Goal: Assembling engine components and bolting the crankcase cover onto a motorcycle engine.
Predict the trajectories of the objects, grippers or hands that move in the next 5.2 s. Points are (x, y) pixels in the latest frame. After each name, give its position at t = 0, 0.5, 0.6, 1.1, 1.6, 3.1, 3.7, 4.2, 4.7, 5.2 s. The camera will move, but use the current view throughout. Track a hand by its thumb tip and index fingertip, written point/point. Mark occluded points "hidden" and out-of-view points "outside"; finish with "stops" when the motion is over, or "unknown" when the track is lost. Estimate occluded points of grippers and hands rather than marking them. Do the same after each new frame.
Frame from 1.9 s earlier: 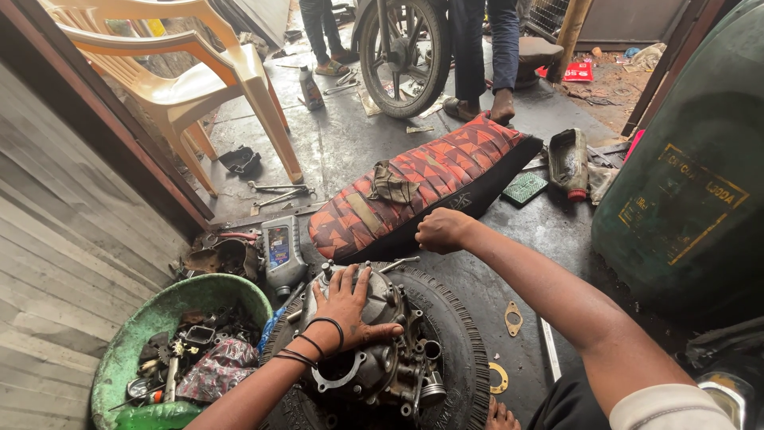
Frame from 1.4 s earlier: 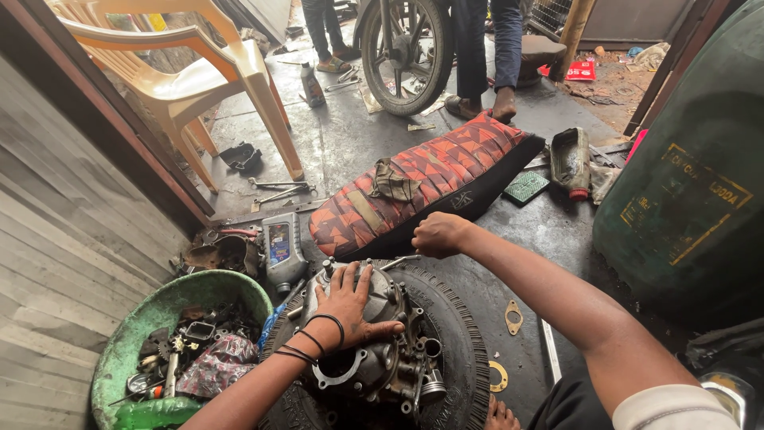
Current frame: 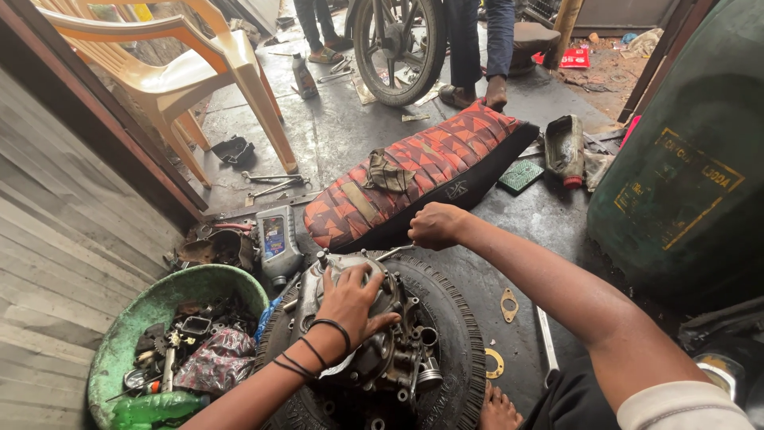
small metal bolt: hidden hidden hidden hidden hidden (402, 277) (407, 287) (397, 283) (392, 299) (389, 286)
left hand: (398, 318)/(379, 274) (387, 316)/(390, 309) (384, 318)/(389, 306) (399, 323)/(395, 309) (395, 318)/(396, 309) (383, 330)/(400, 303) (381, 322)/(399, 306) (393, 311)/(393, 278) (385, 306)/(391, 274) (383, 303)/(391, 277)
right hand: (421, 241)/(429, 238) (422, 240)/(429, 239) (426, 242)/(431, 240) (442, 245)/(451, 243) (425, 250)/(436, 247) (422, 298)/(426, 284) (403, 320)/(406, 294) (401, 317)/(401, 280) (420, 316)/(394, 305) (409, 315)/(396, 300)

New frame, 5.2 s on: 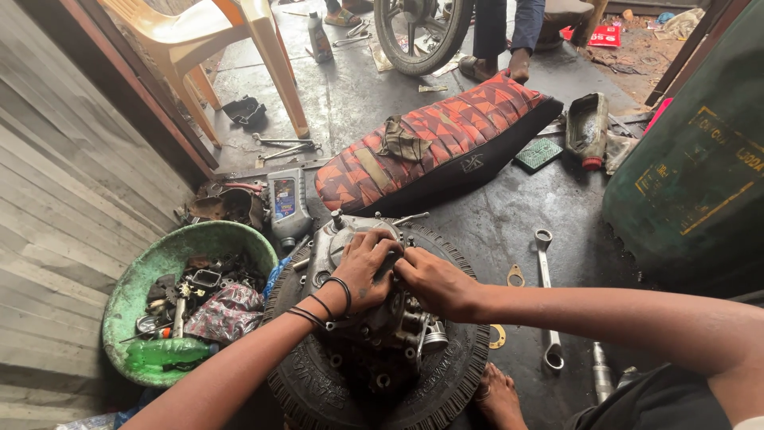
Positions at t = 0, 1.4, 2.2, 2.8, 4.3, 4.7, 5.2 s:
right hand: (415, 287)/(402, 272) (417, 281)/(420, 271) (421, 280)/(415, 273) (415, 280)/(420, 272) (417, 281)/(419, 271) (407, 290)/(420, 277) (413, 282)/(415, 270)

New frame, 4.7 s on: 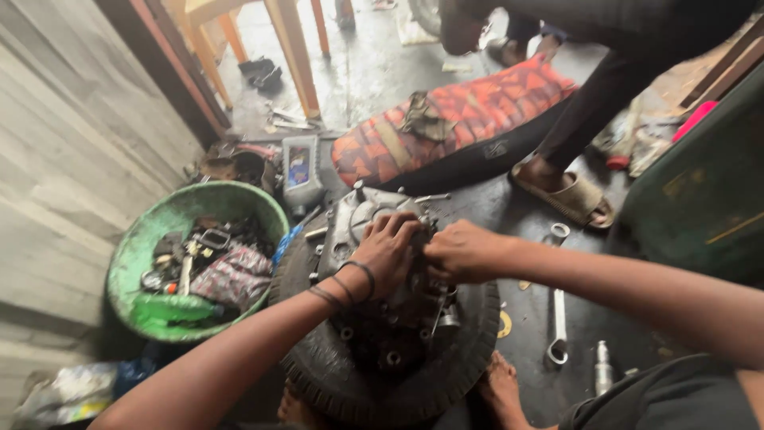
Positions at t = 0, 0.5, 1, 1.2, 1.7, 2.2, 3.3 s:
left hand: (409, 254)/(421, 226) (410, 255)/(422, 226) (409, 258)/(421, 228) (407, 258)/(419, 227) (412, 261)/(427, 228) (392, 228)/(377, 201) (351, 189)/(348, 188)
right hand: (430, 271)/(443, 260) (437, 264)/(440, 252) (434, 266)/(446, 261) (438, 260)/(439, 253) (443, 271)/(448, 264) (448, 267)/(451, 256) (461, 259)/(453, 250)

